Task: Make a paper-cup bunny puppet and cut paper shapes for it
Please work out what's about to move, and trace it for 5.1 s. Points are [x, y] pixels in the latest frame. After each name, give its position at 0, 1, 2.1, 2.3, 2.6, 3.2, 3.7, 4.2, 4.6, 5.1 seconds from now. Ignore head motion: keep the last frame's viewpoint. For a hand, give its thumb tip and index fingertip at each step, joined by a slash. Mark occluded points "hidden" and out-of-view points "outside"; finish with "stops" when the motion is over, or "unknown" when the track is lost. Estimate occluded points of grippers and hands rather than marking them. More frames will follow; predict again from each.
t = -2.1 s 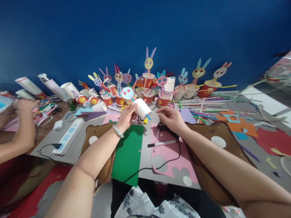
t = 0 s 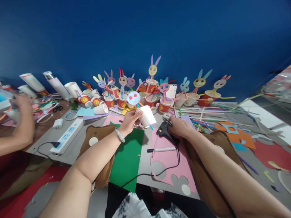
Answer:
white paper-cup puppet with blue face: [145, 115] [146, 116] [145, 116] [144, 115] [144, 115] [143, 116] [142, 115] [149, 120] stops
left hand: [142, 111]/[140, 116] [145, 113]/[143, 115] [150, 119]/[150, 115] [151, 119]/[150, 115] [151, 120]/[150, 115] [150, 119]/[149, 114] [148, 116]/[148, 114] [156, 126]/[155, 120] stops
right hand: [171, 126]/[170, 121] [152, 129]/[153, 132] [149, 129]/[152, 135] [148, 130]/[152, 136] [148, 129]/[152, 136] [148, 129]/[152, 137] [151, 127]/[156, 131] [159, 117]/[161, 118] stops

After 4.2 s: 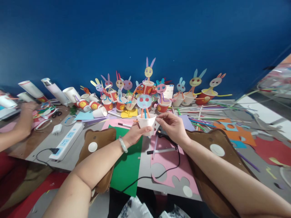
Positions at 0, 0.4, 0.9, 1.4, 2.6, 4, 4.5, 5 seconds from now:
white paper-cup puppet with blue face: [146, 122] [146, 122] [146, 122] [145, 122] [144, 121] [151, 122] [151, 123] [147, 128]
left hand: [153, 127]/[153, 121] [153, 128]/[153, 122] [153, 127]/[152, 121] [151, 125]/[151, 120] [137, 111]/[150, 115] [145, 115]/[153, 117] [150, 127]/[153, 122] [145, 128]/[147, 129]
right hand: [156, 118]/[158, 119] [156, 119]/[157, 119] [157, 118]/[158, 121] [155, 120]/[157, 119] [156, 123]/[157, 114] [147, 131]/[150, 121] [151, 129]/[150, 119] [149, 132]/[147, 120]

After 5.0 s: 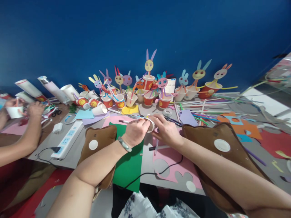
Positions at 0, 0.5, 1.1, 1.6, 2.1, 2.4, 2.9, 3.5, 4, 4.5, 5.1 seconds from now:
white paper-cup puppet with blue face: [149, 125] [149, 123] [148, 122] [148, 119] [148, 118] [145, 114] [145, 111] [144, 111] [151, 118] [154, 121] [153, 122]
left hand: [146, 124]/[149, 125] [150, 123]/[152, 122] [150, 122]/[151, 121] [151, 122]/[152, 118] [150, 122]/[151, 112] [136, 115]/[136, 104] [140, 113]/[142, 106] [151, 119]/[145, 106] [157, 127]/[152, 111] [159, 132]/[155, 116] [158, 132]/[155, 115]
right hand: [150, 128]/[149, 117] [152, 129]/[148, 116] [154, 125]/[152, 119] [153, 120]/[153, 119] [153, 118]/[153, 119] [153, 111]/[156, 113] [153, 109]/[155, 108] [153, 113]/[154, 112] [154, 118]/[156, 108] [154, 117]/[157, 116] [153, 117]/[157, 118]

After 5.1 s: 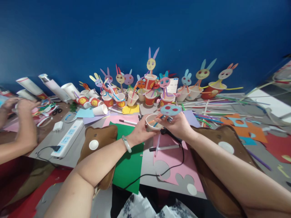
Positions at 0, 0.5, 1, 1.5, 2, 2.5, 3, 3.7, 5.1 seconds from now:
white paper-cup puppet with blue face: [155, 122] [157, 123] [158, 122] [149, 112] [150, 114] [150, 114] [150, 113] [149, 114] [122, 126]
left hand: [160, 133]/[156, 115] [162, 134]/[157, 117] [151, 118]/[149, 123] [141, 108]/[141, 113] stops
right hand: [154, 118]/[158, 119] [153, 118]/[157, 119] [156, 114]/[158, 114] [158, 111]/[158, 111] [159, 110]/[161, 112] [157, 111]/[160, 113] [157, 111]/[160, 113] [157, 112]/[159, 113] [158, 117]/[158, 115]

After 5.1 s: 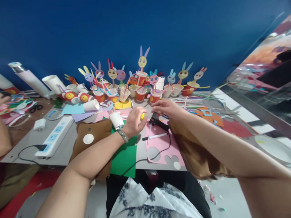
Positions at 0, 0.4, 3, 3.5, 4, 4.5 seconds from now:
red paper sheet: [236, 128] [236, 128] [236, 128] [235, 129] [237, 127] [239, 110]
left hand: [147, 118]/[148, 114] [148, 121]/[150, 120] [150, 131]/[151, 132] stops
right hand: [151, 109]/[150, 108] [233, 94]/[230, 95] unknown

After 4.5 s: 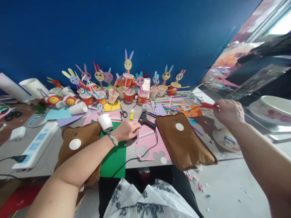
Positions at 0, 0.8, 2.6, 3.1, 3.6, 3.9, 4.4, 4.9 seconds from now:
black hot glue gun: [145, 120] hidden hidden [148, 112] [141, 113] stops
red paper sheet: [209, 106] [135, 118] [131, 116] [131, 118] [133, 153] [133, 160] [140, 147] [138, 141]
white marker with black cap: [145, 134] [145, 134] [145, 134] [145, 134] [145, 133] [145, 133] [144, 129] [146, 124]
left hand: [138, 129]/[140, 129] [132, 111]/[129, 108] [126, 111]/[123, 109] [128, 113]/[125, 112] [136, 138]/[139, 134] [141, 148]/[143, 143] [136, 135]/[141, 133] [134, 132]/[137, 129]
right hand: [214, 108]/[212, 107] [137, 115]/[136, 113] unknown

